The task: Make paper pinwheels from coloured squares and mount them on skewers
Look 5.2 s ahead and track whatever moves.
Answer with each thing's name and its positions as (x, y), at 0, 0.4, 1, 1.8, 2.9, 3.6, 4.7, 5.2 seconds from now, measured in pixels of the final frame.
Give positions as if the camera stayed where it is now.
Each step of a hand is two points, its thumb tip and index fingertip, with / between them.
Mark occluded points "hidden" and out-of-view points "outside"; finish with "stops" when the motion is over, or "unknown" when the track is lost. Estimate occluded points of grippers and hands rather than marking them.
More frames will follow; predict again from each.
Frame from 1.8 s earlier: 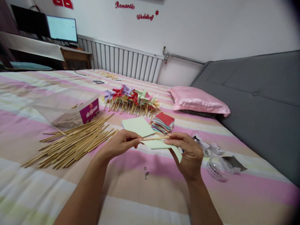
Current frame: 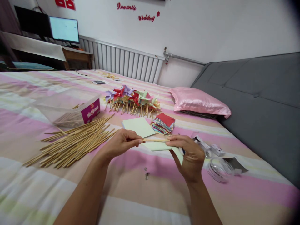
pale green paper pinwheel on a skewer: (163, 146) (164, 146) (164, 145) (164, 151) (176, 131) (171, 124) (167, 120) (171, 126)
left hand: (143, 141)/(140, 148) (143, 143)/(142, 149) (144, 142)/(145, 146) (143, 146)/(144, 150) (158, 144)/(160, 147) (156, 139)/(159, 141) (153, 137)/(156, 138) (155, 140)/(157, 142)
right hand: (170, 144)/(167, 145) (172, 144)/(170, 145) (169, 143)/(170, 136) (166, 150)/(167, 149) (194, 131)/(192, 129) (178, 134)/(180, 130) (179, 137)/(176, 128) (185, 135)/(181, 128)

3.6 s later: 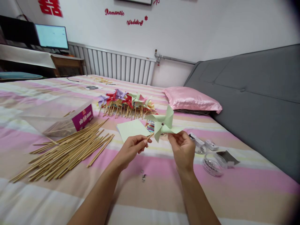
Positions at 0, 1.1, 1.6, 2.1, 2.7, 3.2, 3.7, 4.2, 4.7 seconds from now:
pale green paper pinwheel on a skewer: (163, 124) (159, 122) (163, 126) (170, 132) (169, 133) (148, 115) (153, 117) (158, 121) (144, 114)
left hand: (149, 141)/(152, 143) (146, 139)/(149, 140) (148, 142)/(151, 144) (152, 147)/(155, 149) (149, 148)/(152, 148) (144, 140)/(144, 140) (147, 142)/(146, 142) (149, 144)/(149, 145) (142, 139)/(140, 140)
right hand: (170, 134)/(172, 130) (171, 137)/(167, 129) (176, 135)/(173, 128) (169, 134)/(170, 131) (169, 135)/(169, 132) (176, 131)/(181, 127) (159, 136)/(155, 137) (161, 136)/(159, 139) (157, 140)/(160, 148)

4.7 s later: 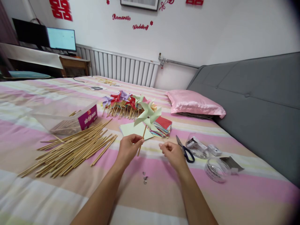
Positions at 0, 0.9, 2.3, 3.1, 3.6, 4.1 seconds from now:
pale green paper pinwheel on a skewer: (149, 116) (127, 88) (129, 97) stops
left hand: (145, 140)/(144, 141) (129, 108)/(127, 107) (130, 110)/(127, 109) (135, 126)/(132, 125) (127, 145)/(132, 137) unknown
right hand: (161, 143)/(162, 150) (156, 155)/(158, 159) stops

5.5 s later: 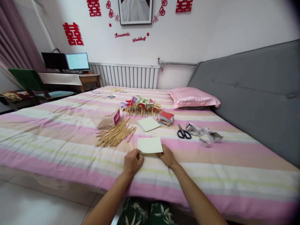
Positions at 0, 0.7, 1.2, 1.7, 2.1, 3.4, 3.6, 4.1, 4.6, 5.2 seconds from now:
right hand: (157, 150)/(154, 147) (166, 146)/(167, 147) (171, 149)/(167, 147) stops

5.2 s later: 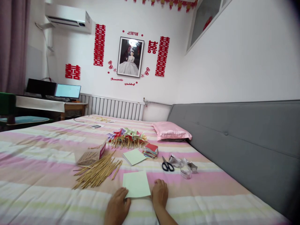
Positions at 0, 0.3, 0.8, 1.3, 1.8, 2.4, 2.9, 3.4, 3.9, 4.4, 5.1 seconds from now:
pale green paper square: (136, 184) (137, 184) (139, 185) (137, 185) (142, 183) (154, 161) (139, 200) (140, 201) (147, 203) (143, 196) (143, 198)
left hand: (125, 198)/(129, 191) (126, 197)/(129, 191) (128, 199)/(131, 191) (131, 200)/(133, 192) (132, 197)/(125, 181) (154, 189)/(150, 181) (131, 200)/(125, 187) (98, 212)/(86, 198) (136, 210)/(142, 200) (130, 205)/(132, 206) (129, 202)/(128, 210)
right hand: (159, 185)/(155, 183) (159, 184)/(155, 182) (163, 182)/(161, 179) (142, 202)/(142, 184) (149, 193)/(143, 182) (158, 170)/(156, 162) (153, 204)/(143, 198) (156, 208)/(146, 194) (158, 206)/(151, 201) (157, 199)/(156, 202) (155, 196)/(156, 203)

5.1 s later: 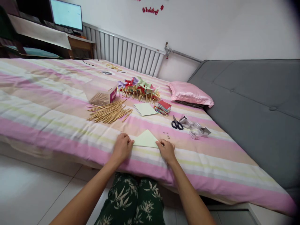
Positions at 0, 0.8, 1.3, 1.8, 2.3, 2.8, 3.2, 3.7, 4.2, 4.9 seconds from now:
pale green paper square: (146, 140) (144, 141) (145, 139) (147, 137) (162, 116) (160, 122) (162, 118) (162, 119) stops
right hand: (157, 141)/(157, 146) (155, 140)/(156, 146) (156, 141)/(157, 146) (157, 141)/(158, 147) (173, 100)/(177, 92) (164, 107)/(162, 108) (166, 106)/(165, 107) (167, 104)/(166, 106) stops

